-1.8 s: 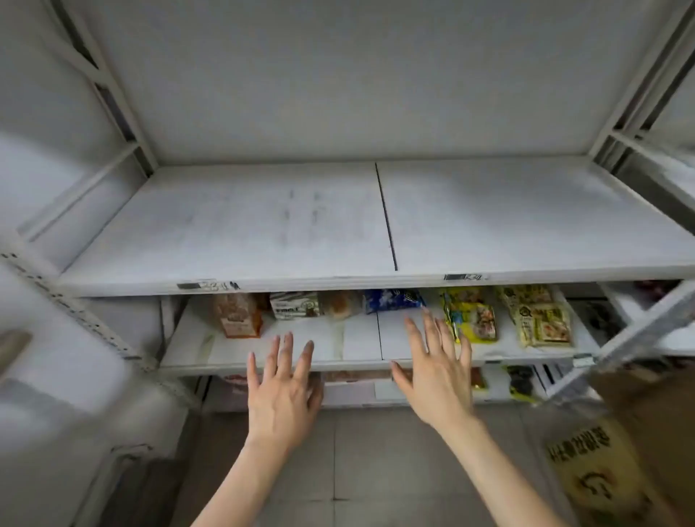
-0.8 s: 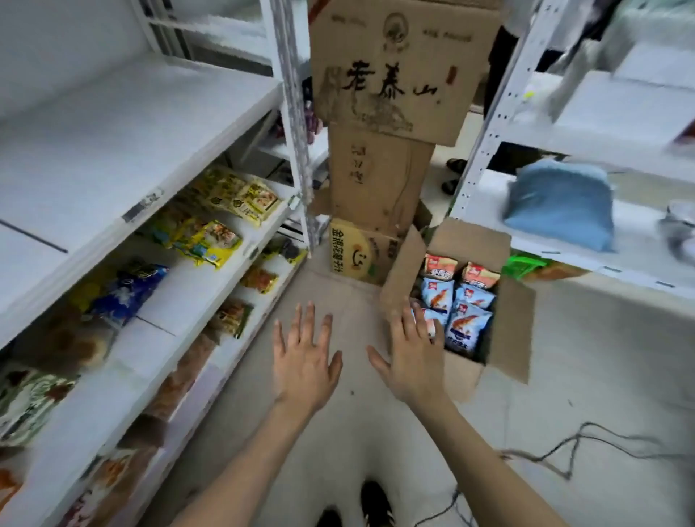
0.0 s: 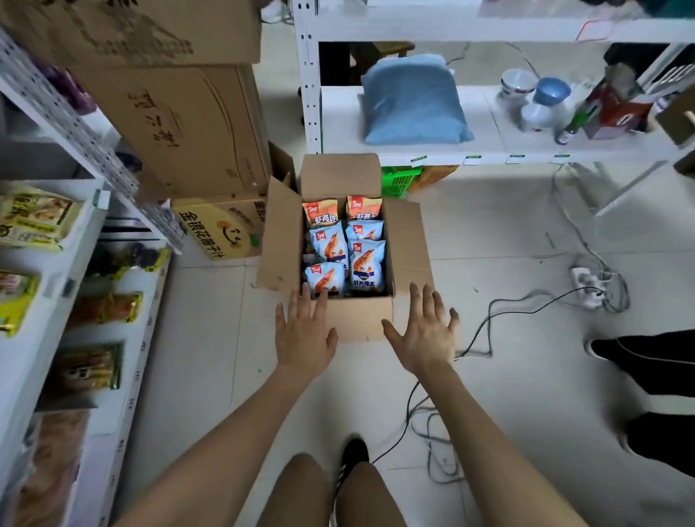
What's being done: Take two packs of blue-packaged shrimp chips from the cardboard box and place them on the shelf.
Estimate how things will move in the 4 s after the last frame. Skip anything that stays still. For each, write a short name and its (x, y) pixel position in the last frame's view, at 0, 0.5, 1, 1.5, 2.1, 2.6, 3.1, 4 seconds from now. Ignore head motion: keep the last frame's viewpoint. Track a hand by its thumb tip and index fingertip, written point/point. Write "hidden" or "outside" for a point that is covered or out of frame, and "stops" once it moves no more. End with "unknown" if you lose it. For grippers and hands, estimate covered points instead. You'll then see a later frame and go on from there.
blue shrimp chip bag: (326, 279) (326, 279) (329, 279) (330, 286) (332, 274) (330, 257) (308, 241) (194, 299)
blue shrimp chip bag: (366, 265) (366, 265) (365, 261) (367, 265) (364, 260) (370, 245) (367, 229) (301, 231)
left hand: (335, 322)/(320, 283) (337, 297)/(308, 274) (342, 286)/(311, 275) (336, 297)/(328, 285) (335, 278)/(326, 272) (334, 261)/(320, 254) (315, 247)/(300, 239) (214, 300)/(172, 308)
right hand: (387, 316)/(418, 281) (368, 287)/(393, 265) (360, 278)/(382, 265) (359, 277)/(376, 269) (357, 272)/(364, 266) (363, 254)/(372, 247) (362, 242)/(372, 231) (299, 255)/(308, 230)

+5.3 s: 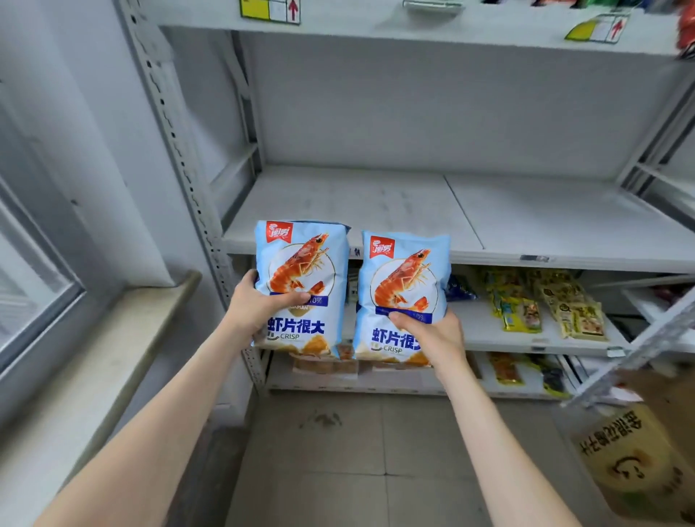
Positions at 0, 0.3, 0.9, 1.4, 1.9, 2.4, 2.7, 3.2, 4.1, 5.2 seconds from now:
blue shrimp chip bag: (300, 287) (293, 230) (284, 168) (285, 156) (280, 145) (283, 145) (284, 143) (282, 141) (275, 136) (275, 136)
blue shrimp chip bag: (402, 298) (378, 238) (333, 169) (325, 155) (317, 145) (318, 144) (315, 142) stops
left hand: (307, 296)/(277, 277) (302, 242)/(277, 230) (291, 178)/(278, 170) (290, 159)/(278, 155) (284, 150)/(273, 140) (287, 146)/(267, 135) (294, 158)/(270, 140) (294, 160)/(266, 143) (292, 199)/(281, 177) (336, 294)/(330, 261)
right hand: (388, 315)/(409, 298) (370, 259)/(386, 248) (330, 184)/(342, 177) (320, 164)/(332, 160) (314, 153)/(323, 145) (315, 150)/(344, 141) (307, 166)/(328, 138) (305, 163)/(328, 139) (315, 193)/(327, 169) (368, 302)/(397, 278)

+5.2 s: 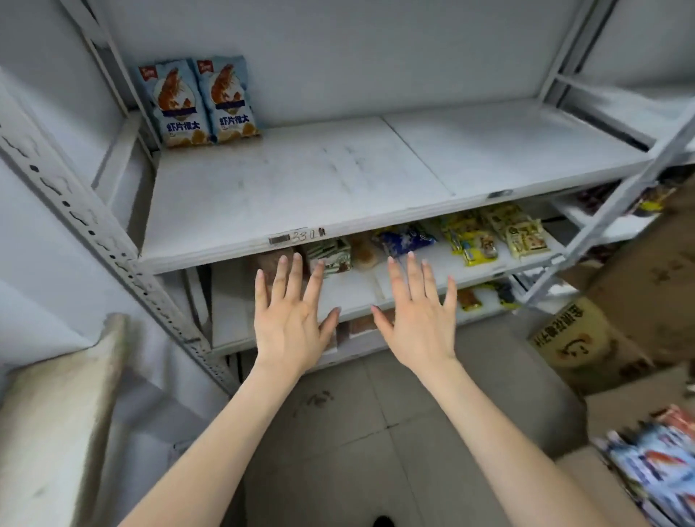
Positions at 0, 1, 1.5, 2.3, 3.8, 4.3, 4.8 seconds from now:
blue shrimp chip bag: hidden (665, 467) (665, 467) (665, 467) (662, 462) outside outside
left hand: (336, 306)/(313, 264) outside outside outside (656, 478)/(647, 454) outside/(682, 461) outside
right hand: (376, 304)/(397, 263) outside outside outside (691, 502)/outside outside outside

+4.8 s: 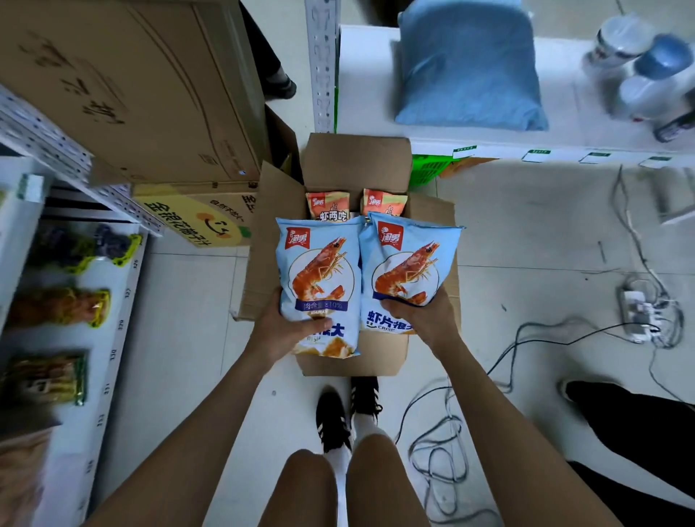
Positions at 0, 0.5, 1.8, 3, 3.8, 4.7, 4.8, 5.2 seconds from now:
blue shrimp chip bag: (320, 286) (291, 333) outside hidden hidden hidden hidden hidden
blue shrimp chip bag: (406, 274) (406, 309) hidden hidden hidden hidden hidden hidden
left hand: (333, 324)/(311, 291) (308, 405)/(269, 351) unknown
right hand: (382, 304)/(405, 280) (378, 359)/(407, 308) unknown

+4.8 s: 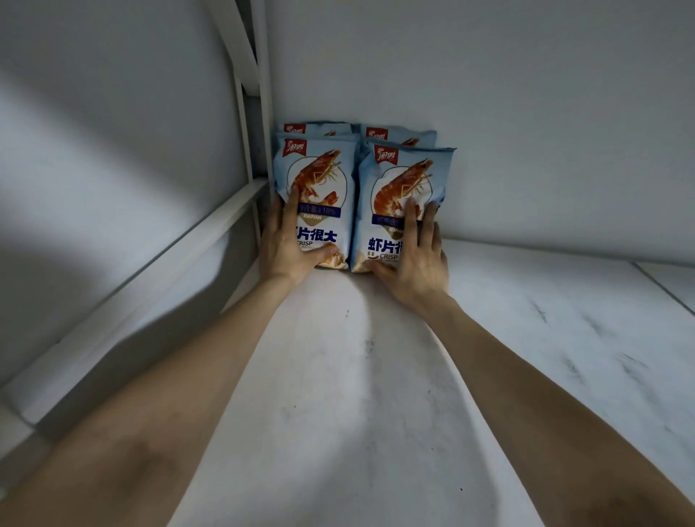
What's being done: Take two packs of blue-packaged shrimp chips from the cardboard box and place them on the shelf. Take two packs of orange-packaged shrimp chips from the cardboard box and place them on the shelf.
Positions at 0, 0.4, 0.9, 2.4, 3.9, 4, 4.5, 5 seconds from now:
blue shrimp chip bag: (315, 201) (312, 202) (319, 215) (319, 215) hidden hidden hidden hidden
left hand: (341, 248)/(294, 187) (342, 255)/(286, 193) (315, 316)/(280, 256) unknown
right hand: (362, 260)/(414, 200) (365, 264)/(416, 206) (372, 323)/(408, 260) unknown

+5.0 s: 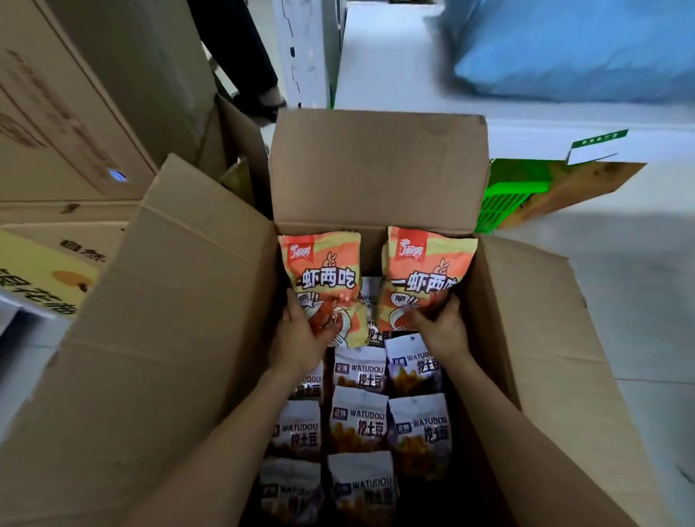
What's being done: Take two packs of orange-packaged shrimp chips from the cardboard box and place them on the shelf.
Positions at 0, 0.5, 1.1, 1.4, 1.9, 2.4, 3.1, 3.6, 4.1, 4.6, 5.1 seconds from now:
orange shrimp chip bag: (325, 288) (332, 290) (323, 333) (317, 375) outside hidden hidden hidden hidden hidden hidden
orange shrimp chip bag: (421, 279) (414, 278) (413, 320) (438, 358) outside hidden hidden hidden hidden hidden hidden
left hand: (342, 320)/(293, 285) (344, 319)/(317, 295) (334, 359)/(308, 333) (332, 409)/(300, 369) unknown
right hand: (402, 308)/(440, 293) (387, 304)/(419, 279) (392, 341)/(423, 315) (410, 385)/(446, 348) unknown

